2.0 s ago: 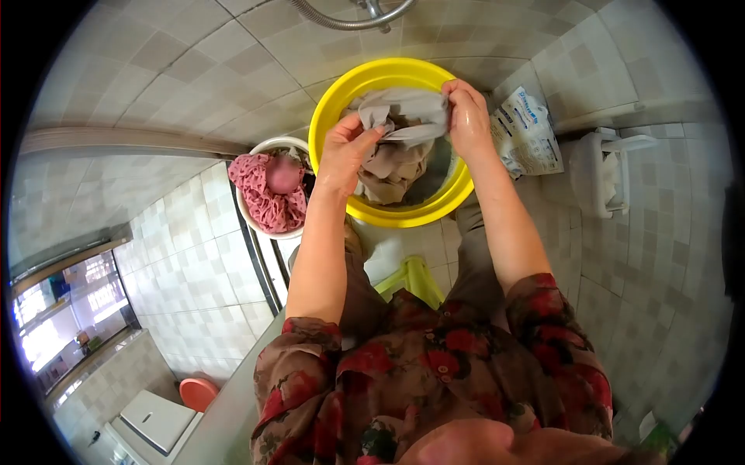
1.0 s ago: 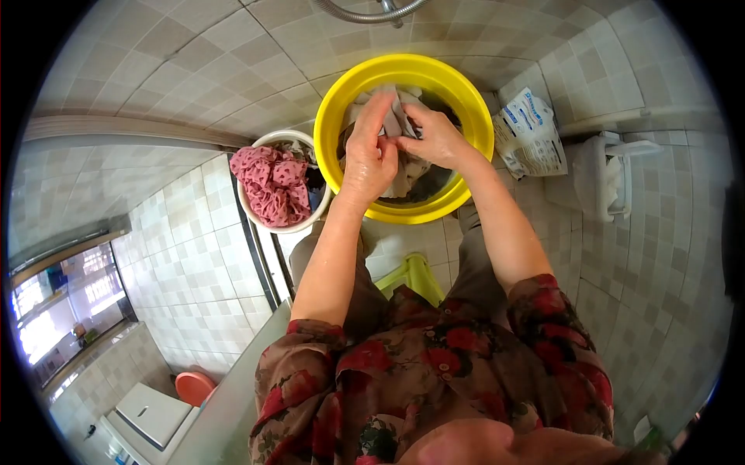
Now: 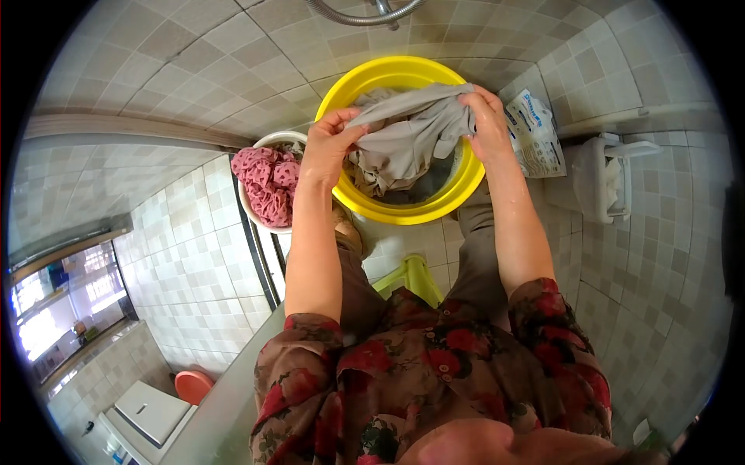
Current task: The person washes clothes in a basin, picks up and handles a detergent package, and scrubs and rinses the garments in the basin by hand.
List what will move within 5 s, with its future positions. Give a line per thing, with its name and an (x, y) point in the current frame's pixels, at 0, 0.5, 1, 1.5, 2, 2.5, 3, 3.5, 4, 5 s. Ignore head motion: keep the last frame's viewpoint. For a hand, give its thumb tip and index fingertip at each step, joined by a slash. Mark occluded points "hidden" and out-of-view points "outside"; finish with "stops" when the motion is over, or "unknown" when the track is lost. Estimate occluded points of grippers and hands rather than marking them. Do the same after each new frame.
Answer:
light grey garment: (405, 134) (381, 136) (383, 137) (382, 140) (385, 139) (398, 137) (388, 133) (392, 118) (423, 129) (412, 136)
left hand: (361, 123)/(358, 110) (335, 106)/(355, 100) (350, 110)/(364, 106) (374, 132)/(378, 117) (385, 144)/(385, 121) (364, 111)/(383, 117) (385, 120)/(417, 131) (394, 120)/(396, 111) (452, 125)/(448, 115) (401, 123)/(390, 115)
right hand: (462, 97)/(452, 92) (408, 134)/(419, 127) (404, 115)/(404, 100) (398, 125)/(392, 114) (399, 126)/(396, 116) (438, 97)/(426, 97) (406, 129)/(408, 133) (404, 137)/(410, 131) (483, 153)/(481, 128) (544, 157)/(543, 157)

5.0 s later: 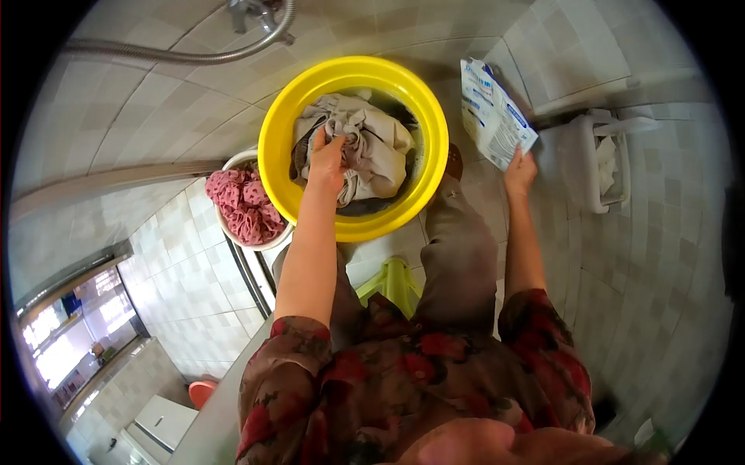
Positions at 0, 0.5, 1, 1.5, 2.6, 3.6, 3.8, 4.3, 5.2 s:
light grey garment: (359, 145) (330, 160) (330, 160) (330, 160) (330, 160) (330, 160) (330, 160) (330, 160) (353, 148)
white and blue detergent bag: (495, 116) (585, 151) (407, 213) (386, 202) (422, 195) (433, 196) (445, 188) (524, 149) (515, 101)
left hand: (341, 135)/(332, 126) (376, 170)/(356, 134) (369, 221)/(403, 212) (364, 220)/(401, 217) (359, 209)/(396, 211) (377, 212)/(406, 217) (365, 200)/(395, 203) (365, 171)/(340, 143) (317, 141)/(313, 139)
right hand: (519, 146)/(519, 145) (648, 247)/(643, 219) (414, 246)/(423, 222) (364, 220)/(372, 196) (408, 230)/(417, 207) (424, 208)/(429, 187) (467, 250)/(469, 220) (560, 245)/(554, 227) (546, 139)/(540, 130)

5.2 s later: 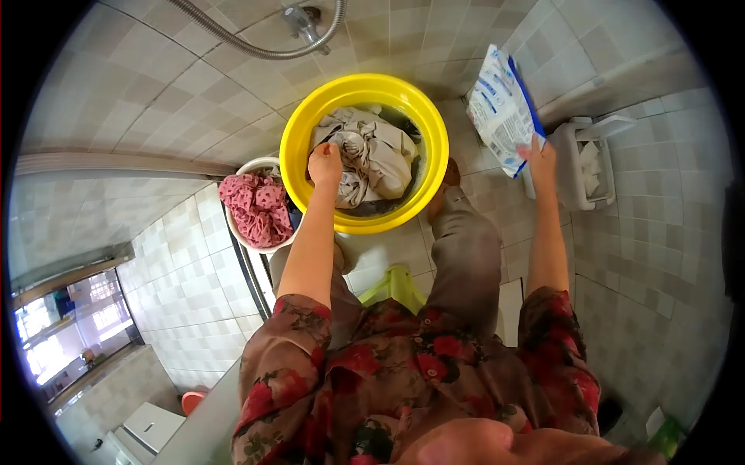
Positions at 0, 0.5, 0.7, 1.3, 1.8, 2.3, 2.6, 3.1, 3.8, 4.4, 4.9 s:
light grey garment: (364, 153) (368, 155) (364, 155) (316, 163) (322, 145) (330, 146) (328, 140) (320, 139) (311, 144) (323, 141) (328, 145)
white and blue detergent bag: (504, 113) (479, 125) stops
left hand: (334, 144)/(329, 144) (362, 146)/(350, 135) (355, 147)/(350, 141) (261, 134)/(272, 124) (288, 138)/(299, 130) (317, 139)/(332, 134) (312, 138)/(320, 134) (278, 118)/(303, 105) (314, 140)/(327, 133) (309, 133)/(325, 125) (310, 122)/(323, 115)
right hand: (532, 142)/(527, 135) (441, 125)/(442, 117) (388, 122)/(390, 112) (328, 126)/(321, 143) (289, 173)/(293, 158) (324, 136)/(330, 131) (303, 156)/(308, 151) (332, 103)/(335, 114) (288, 156)/(299, 153) (310, 127)/(326, 135) (323, 107)/(326, 110)

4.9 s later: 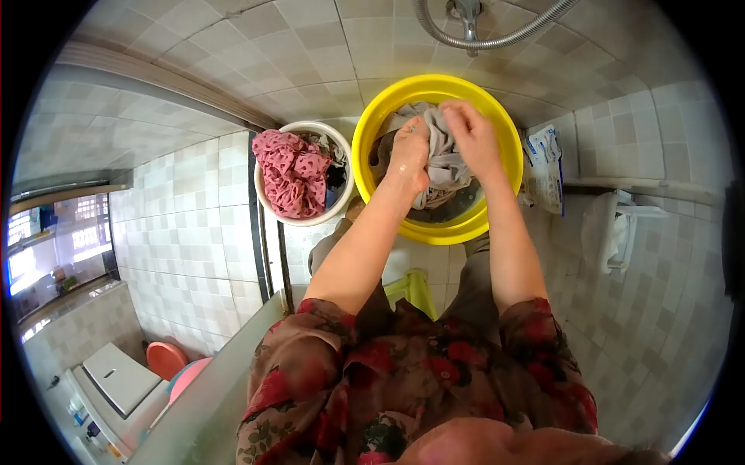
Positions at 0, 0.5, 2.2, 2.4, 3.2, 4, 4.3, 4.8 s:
light grey garment: (435, 149) (421, 146) (428, 134) (421, 145) (426, 150) (428, 152) (409, 150) (417, 147)
left hand: (425, 116)/(439, 114) (436, 136)/(453, 140) (421, 129)/(408, 128) (421, 128)/(438, 132) (430, 134)/(445, 134) (414, 114)/(426, 116) (433, 128)/(441, 129) (423, 133)/(457, 141)
right hand: (452, 110)/(449, 112) (433, 117)/(442, 135) (400, 158)/(402, 153) (450, 107)/(449, 130) (448, 110)/(450, 129) (435, 135)/(439, 135) (440, 147)/(444, 128) (473, 118)/(463, 124)

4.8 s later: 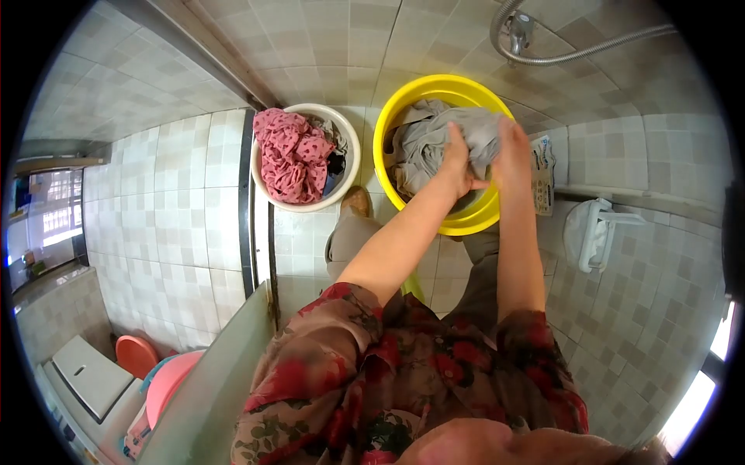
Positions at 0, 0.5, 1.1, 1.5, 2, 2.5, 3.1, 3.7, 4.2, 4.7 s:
light grey garment: (445, 139) (446, 133) (449, 142) (441, 132) (432, 132) (442, 139) (452, 135) (465, 145) (453, 127) (454, 134)
left hand: (449, 127)/(477, 139) (449, 128)/(463, 126) (450, 125)/(463, 123) (437, 107)/(468, 123) (434, 122)/(446, 123) (447, 126)/(462, 128) (465, 114)/(467, 121) (469, 127)/(471, 126) (445, 101)/(451, 96) (453, 115)/(468, 118)
right hand: (505, 120)/(494, 123) (457, 144)/(470, 131) (477, 104)/(482, 118) (454, 150)/(456, 154) (430, 141)/(438, 138) (466, 111)/(470, 120) (495, 114)/(481, 110) (479, 127)/(471, 118) (492, 122)/(485, 120) (463, 133)/(470, 133)

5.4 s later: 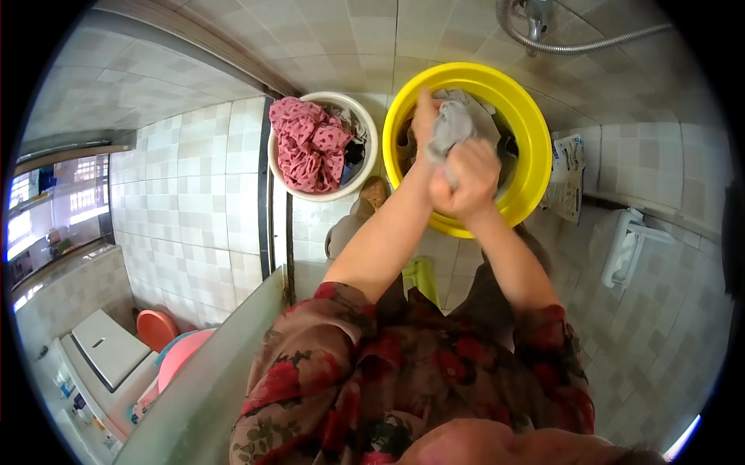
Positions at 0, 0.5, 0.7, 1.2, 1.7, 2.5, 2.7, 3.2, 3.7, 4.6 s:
light grey garment: (459, 128) (465, 138) (461, 125) (482, 144) (495, 143) (468, 137) (472, 128) (473, 147) (490, 137) (456, 129)
left hand: (442, 100)/(456, 106) (462, 113)/(474, 121) (455, 101)/(458, 111) (487, 103)/(497, 103) (476, 121)/(483, 109) (474, 115)/(473, 117) (446, 105)/(452, 110) (446, 88)/(460, 106) (498, 119)/(486, 117) (463, 114)/(477, 118)
right hand: (458, 144)/(468, 146) (488, 117)/(493, 129) (452, 152)/(467, 159) (517, 103)/(514, 97) (547, 101)/(526, 100) (484, 110)/(486, 118) (451, 135)/(460, 135) (470, 135)/(475, 107) (517, 109)/(522, 105) (484, 110)/(483, 123)

